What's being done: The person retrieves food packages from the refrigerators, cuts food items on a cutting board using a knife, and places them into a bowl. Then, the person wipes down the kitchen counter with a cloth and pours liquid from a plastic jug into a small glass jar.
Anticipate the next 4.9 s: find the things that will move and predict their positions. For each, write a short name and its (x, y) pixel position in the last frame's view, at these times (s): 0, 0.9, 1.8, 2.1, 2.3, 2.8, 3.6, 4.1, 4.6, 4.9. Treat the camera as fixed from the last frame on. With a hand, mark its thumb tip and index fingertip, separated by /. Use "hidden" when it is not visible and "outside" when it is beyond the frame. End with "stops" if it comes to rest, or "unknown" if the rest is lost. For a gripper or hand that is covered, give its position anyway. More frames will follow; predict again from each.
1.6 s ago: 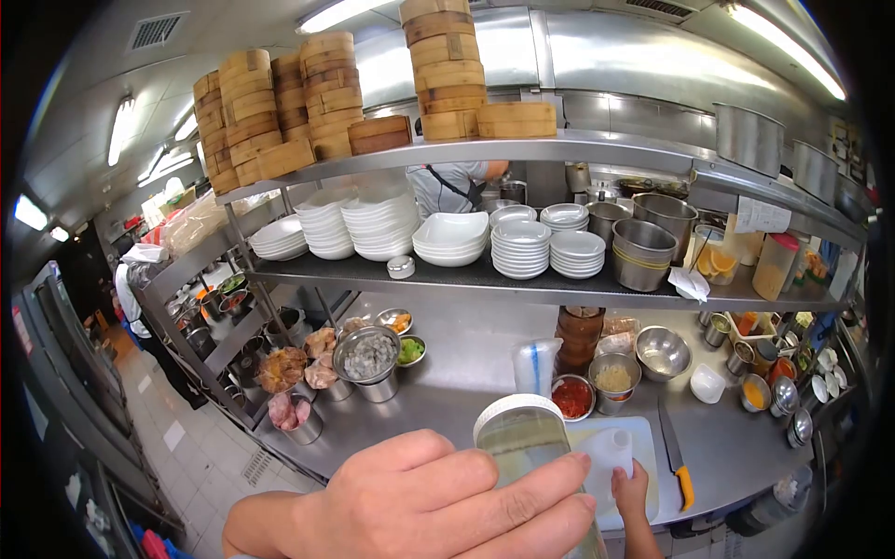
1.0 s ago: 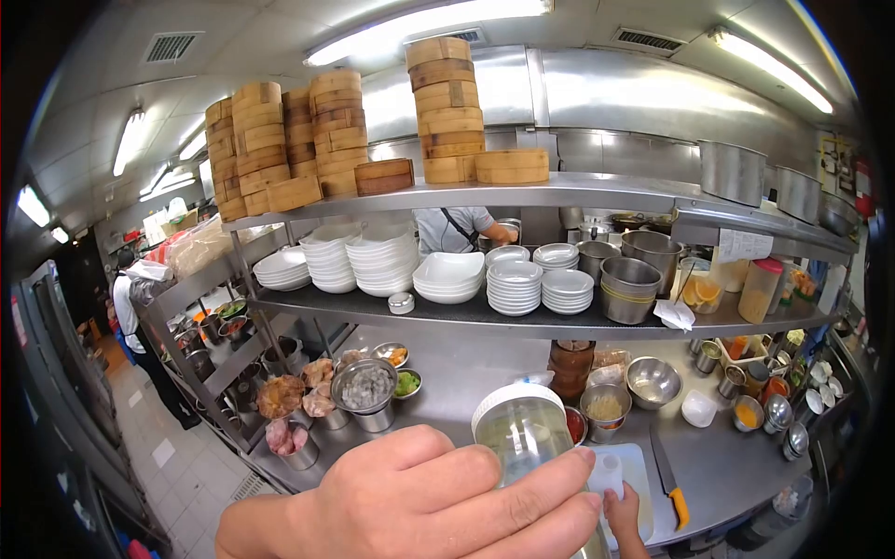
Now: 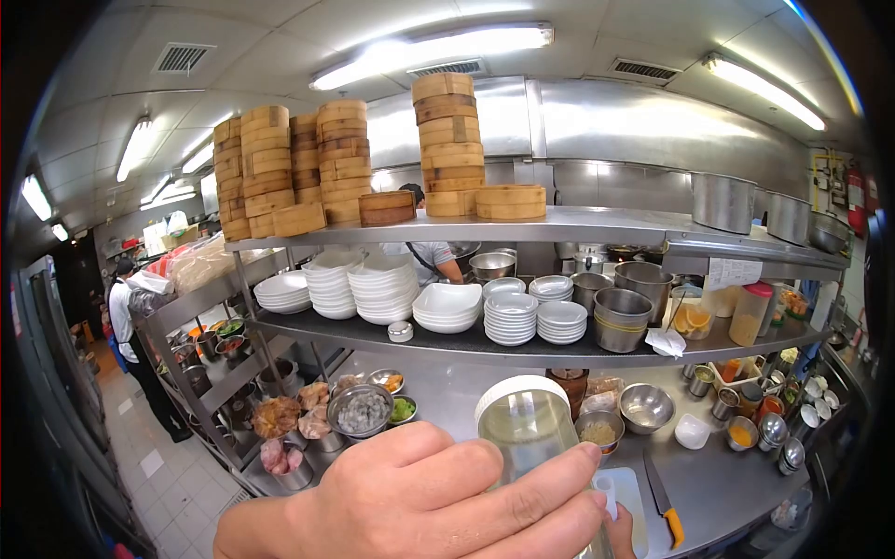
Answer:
small glass jar: (536, 450) (547, 433) (552, 420) (539, 430) (522, 482) (460, 535) outside outside stops
white plastic jug: (604, 504) (612, 516) (611, 508) (611, 505) (593, 509) (552, 513) (492, 543) (486, 547) stops
left hand: (577, 524)/(592, 494) (553, 489)/(575, 484) (574, 486)/(591, 478) (572, 496)/(589, 477) (529, 533)/(546, 491) (472, 547)/(457, 521) outside/(416, 558) outside stops
right hand: (599, 507)/(600, 508) (601, 511)/(603, 503) (600, 511)/(602, 502) (599, 513)/(604, 503) (599, 509)/(599, 513) (557, 510)/(567, 507) outside/(477, 558) outside stops

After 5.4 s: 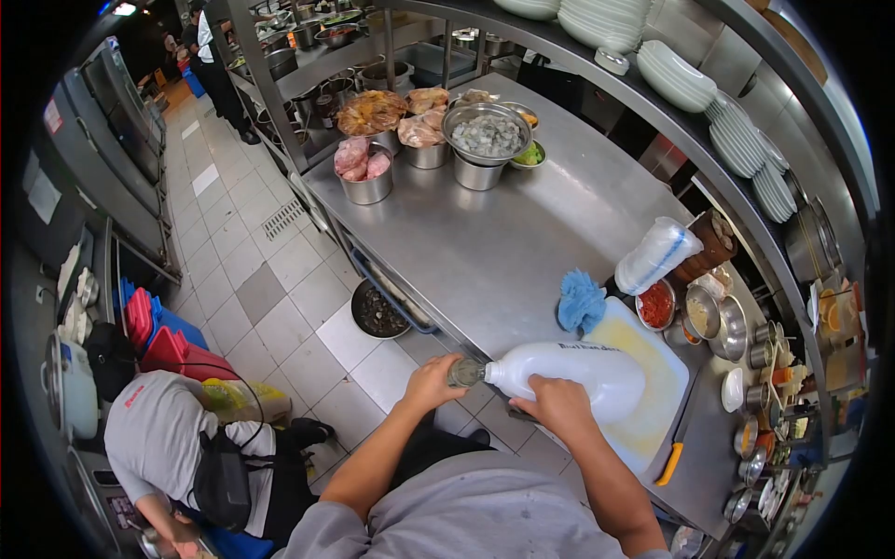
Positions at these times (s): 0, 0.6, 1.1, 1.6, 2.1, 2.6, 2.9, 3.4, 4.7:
small glass jar: (463, 373) (467, 375) (500, 366) (580, 427) (698, 443) (769, 387) (757, 406) (555, 326) (541, 322)
white plastic jug: (569, 379) (570, 379) (601, 375) (654, 393) (653, 399) (654, 399) (654, 400) (653, 400) (647, 409)
left hand: (467, 385)/(460, 356) (469, 387)/(463, 356) (506, 382)/(502, 345) (566, 442)/(602, 377) (678, 528)/(740, 459) (732, 469)/(790, 437) (716, 483)/(781, 414) (562, 348)/(557, 309) (733, 401)/(731, 380)
right hand: (516, 401)/(537, 390) (515, 401)/(538, 392) (568, 392)/(592, 389) (687, 391)/(684, 390) (683, 407)/(676, 410) (684, 406)/(676, 410) (680, 408)/(677, 406) (679, 407)/(677, 404) (668, 412)/(668, 414)

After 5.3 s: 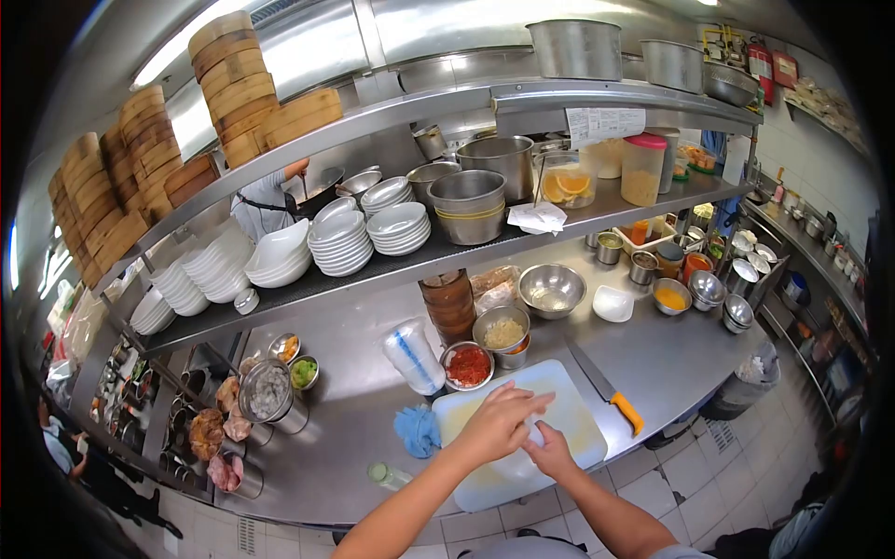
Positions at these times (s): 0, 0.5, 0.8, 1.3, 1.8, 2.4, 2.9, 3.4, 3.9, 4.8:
white plastic jug: (517, 447) (509, 437) (516, 438) (512, 443) (591, 280) (467, 14) (471, 33) (456, 51) stops
metal jar lid: (246, 300) (246, 300) (246, 300) (246, 300) (246, 300) (244, 301) (243, 314) (378, 467) (385, 478) (381, 471)
white jug cap: (508, 401) (509, 403) (510, 404) (512, 405) (641, 131) outside hidden hidden hidden hidden
left hand: (534, 420)/(547, 392) (481, 392)/(457, 351) (530, 409)/(507, 371) (517, 411)/(514, 368) (259, 349)/(247, 337) (246, 312)/(222, 302) (253, 319)/(231, 316) (382, 475)/(362, 457) (400, 476)/(377, 460) (397, 474)/(376, 460)
right hand: (518, 440)/(528, 435) (521, 437)/(525, 432) (511, 448)/(519, 438) (513, 442)/(519, 442) (634, 246)/(637, 259) outside outside (379, 469)/(357, 448) (379, 483)/(358, 474) (397, 467)/(368, 459)

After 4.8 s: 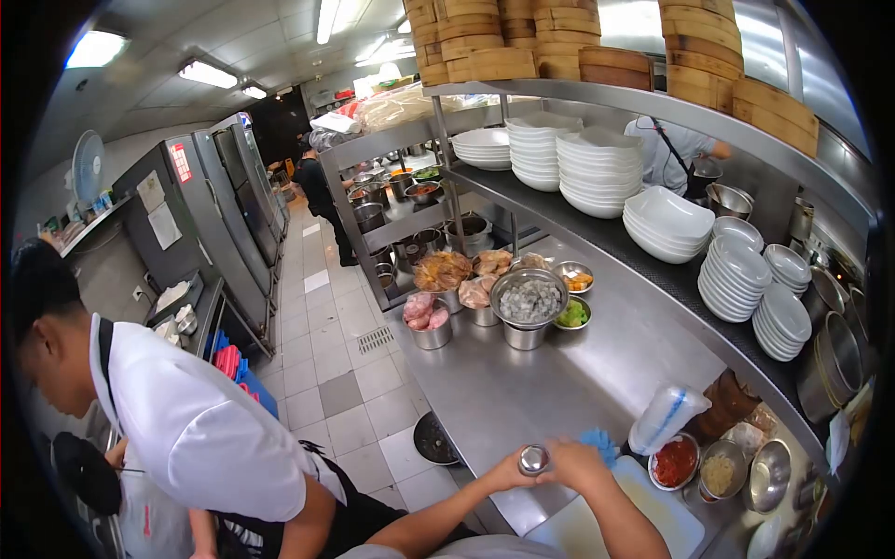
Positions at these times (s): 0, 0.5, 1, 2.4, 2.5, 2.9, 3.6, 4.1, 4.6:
small glass jar: (530, 468) (534, 468) (491, 391) hidden hidden hidden hidden hidden hidden
metal jar lid: (533, 458) (536, 460) (501, 373) hidden hidden hidden hidden hidden hidden
left hand: (539, 476)/(541, 447) (542, 480)/(549, 453) (495, 396)/(501, 374) unknown
right hand: (549, 479)/(542, 448) (533, 472)/(540, 445) (538, 433)/(558, 417) unknown

